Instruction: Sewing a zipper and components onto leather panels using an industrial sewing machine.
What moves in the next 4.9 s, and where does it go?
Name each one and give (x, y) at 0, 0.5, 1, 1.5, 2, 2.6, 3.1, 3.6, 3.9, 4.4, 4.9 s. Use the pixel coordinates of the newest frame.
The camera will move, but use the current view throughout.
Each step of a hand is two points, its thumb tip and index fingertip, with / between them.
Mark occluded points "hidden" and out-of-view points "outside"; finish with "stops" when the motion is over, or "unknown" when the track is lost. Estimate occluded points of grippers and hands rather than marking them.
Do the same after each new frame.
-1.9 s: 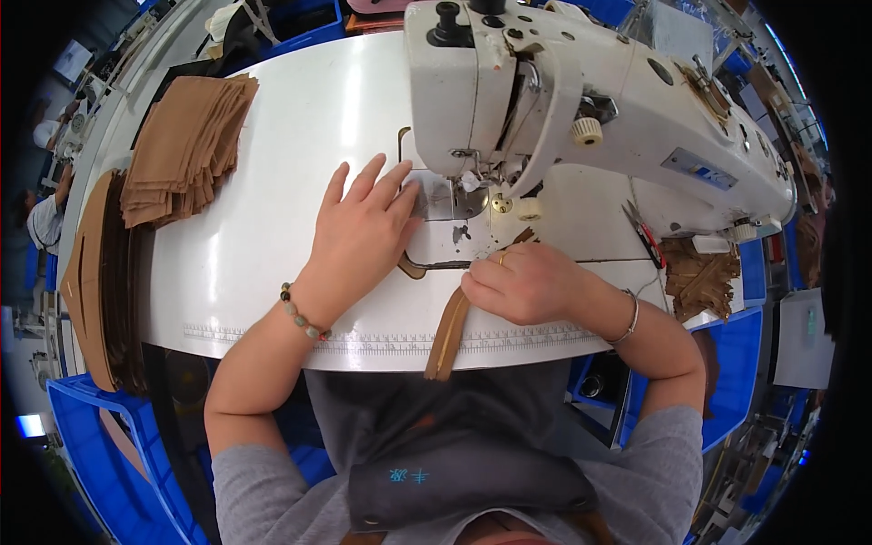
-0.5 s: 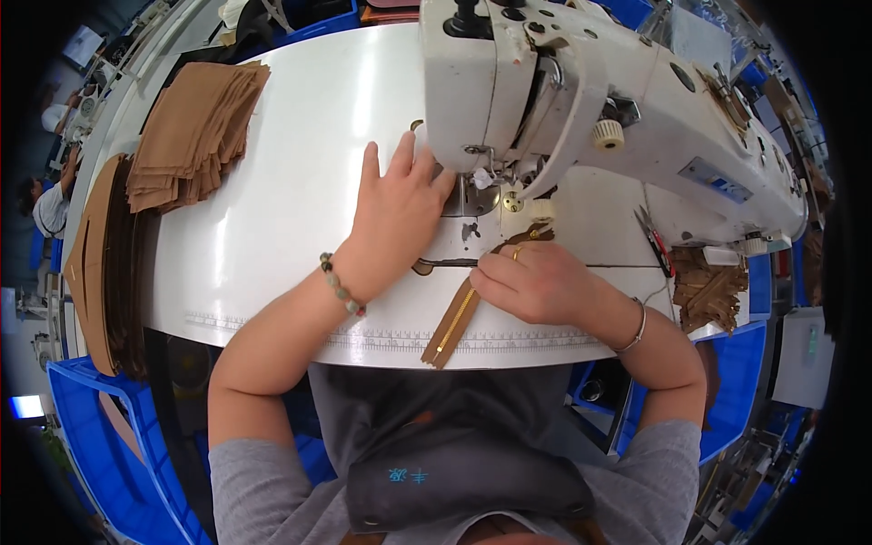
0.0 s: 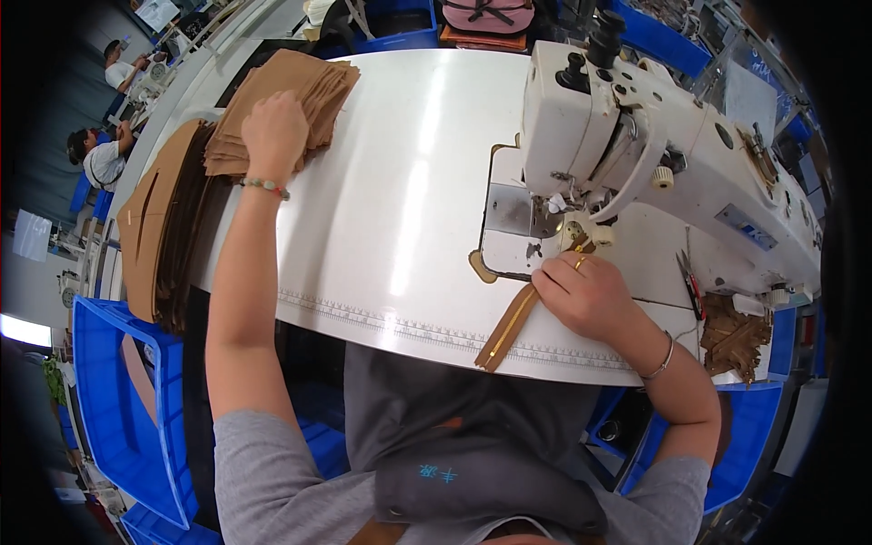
brown zipper with gold teeth: (526, 301) (528, 299) (537, 313) (569, 323) (569, 319) (576, 319) (577, 324) (576, 311) (577, 309) (554, 315) (551, 338)
brown rectangular fabric lining piece: (279, 98) (331, 97) (497, 301) (547, 309) (549, 307) (560, 309) (556, 308) (554, 293) (558, 296) (554, 290) (556, 288)
left hand: (302, 108)/(299, 106) (299, 114)/(319, 100) (439, 313)/(441, 290) (488, 269)/(505, 249) (485, 275)/(527, 237) (512, 286)/(532, 235) (514, 287)/(532, 240) (515, 266)/(530, 221) (507, 275)/(526, 235) (475, 391)/(499, 358) (471, 380)/(498, 362)
right hand: (548, 290)/(545, 279) (550, 290)/(549, 280) (545, 286)/(536, 269) (556, 272)/(546, 253) (549, 262)/(542, 247) (560, 268)/(562, 262) (559, 271)/(554, 257) (560, 251)/(545, 230) (559, 249)/(543, 226) (532, 361)/(518, 334) (524, 399)/(515, 364)

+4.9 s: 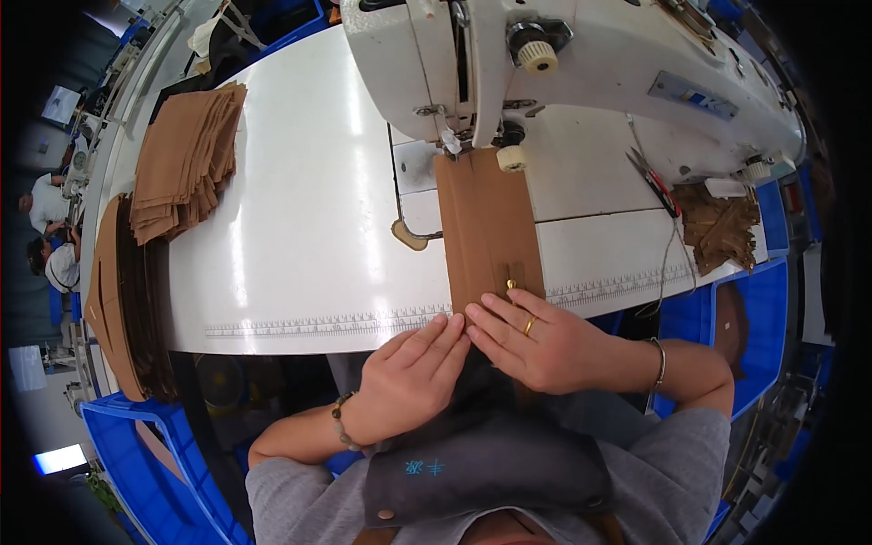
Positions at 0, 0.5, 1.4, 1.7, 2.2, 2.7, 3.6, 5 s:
brown zipper with gold teeth: (512, 286) (518, 296) (484, 258) (482, 254) (481, 253) (481, 245) (481, 251) (471, 240)
brown rectangular fabric lining piece: (490, 234) (496, 239) (497, 248) (498, 249) (499, 252) (496, 250) (502, 259) (507, 241)
left hand: (442, 355)/(463, 328) (469, 244)/(458, 181) (462, 262)/(446, 182) (455, 267)/(449, 195) (452, 268)/(449, 191) (465, 259)/(443, 180) (468, 266)/(446, 185) (446, 281)/(466, 234)
right hand: (505, 358)/(482, 326) (508, 368)/(483, 333) (482, 240)/(477, 228) (484, 238)/(478, 222) (484, 228)/(467, 200) (484, 221)/(462, 191) (490, 228)/(464, 194) (498, 350)/(493, 329)

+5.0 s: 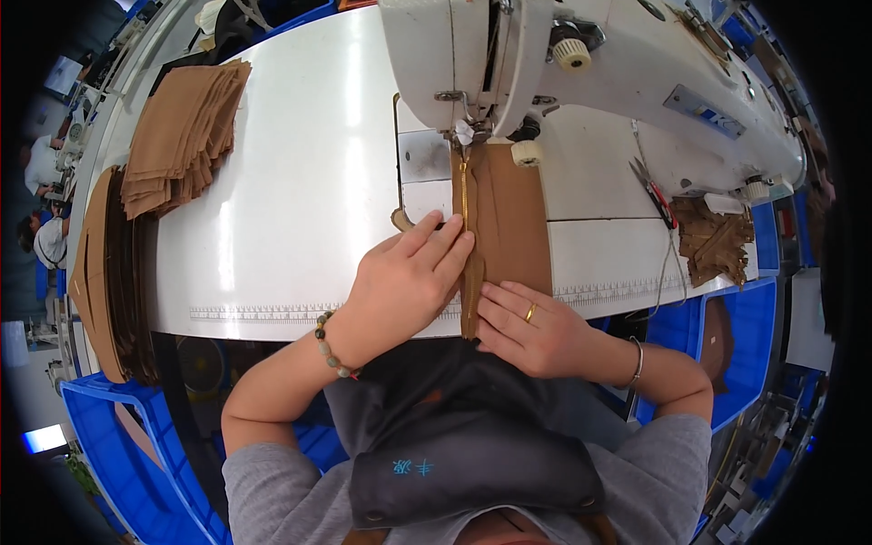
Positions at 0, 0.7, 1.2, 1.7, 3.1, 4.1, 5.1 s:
brown zipper with gold teeth: (470, 234) (466, 231) (465, 233) (467, 243) (475, 234) (470, 151) (476, 259)
brown rectangular fabric lining piece: (507, 238) (504, 235) (507, 261) (499, 252) (503, 237) (530, 316) (539, 315)
brown leather panel with slot: (91, 267) (91, 267) (91, 267) (91, 267) (95, 260) (450, 275) (444, 292)
left hand: (442, 274)/(467, 228) (440, 289)/(466, 243) (457, 303)/(467, 247) (472, 351)/(473, 308) (92, 278)/(91, 280) (474, 371)/(505, 283) (434, 223)/(454, 174)
right hand: (490, 348)/(487, 326) (480, 347)/(469, 333) (469, 243)/(468, 207) (467, 276)/(458, 192) (480, 285)/(467, 185) (472, 243)/(461, 183) (474, 284)/(461, 192)

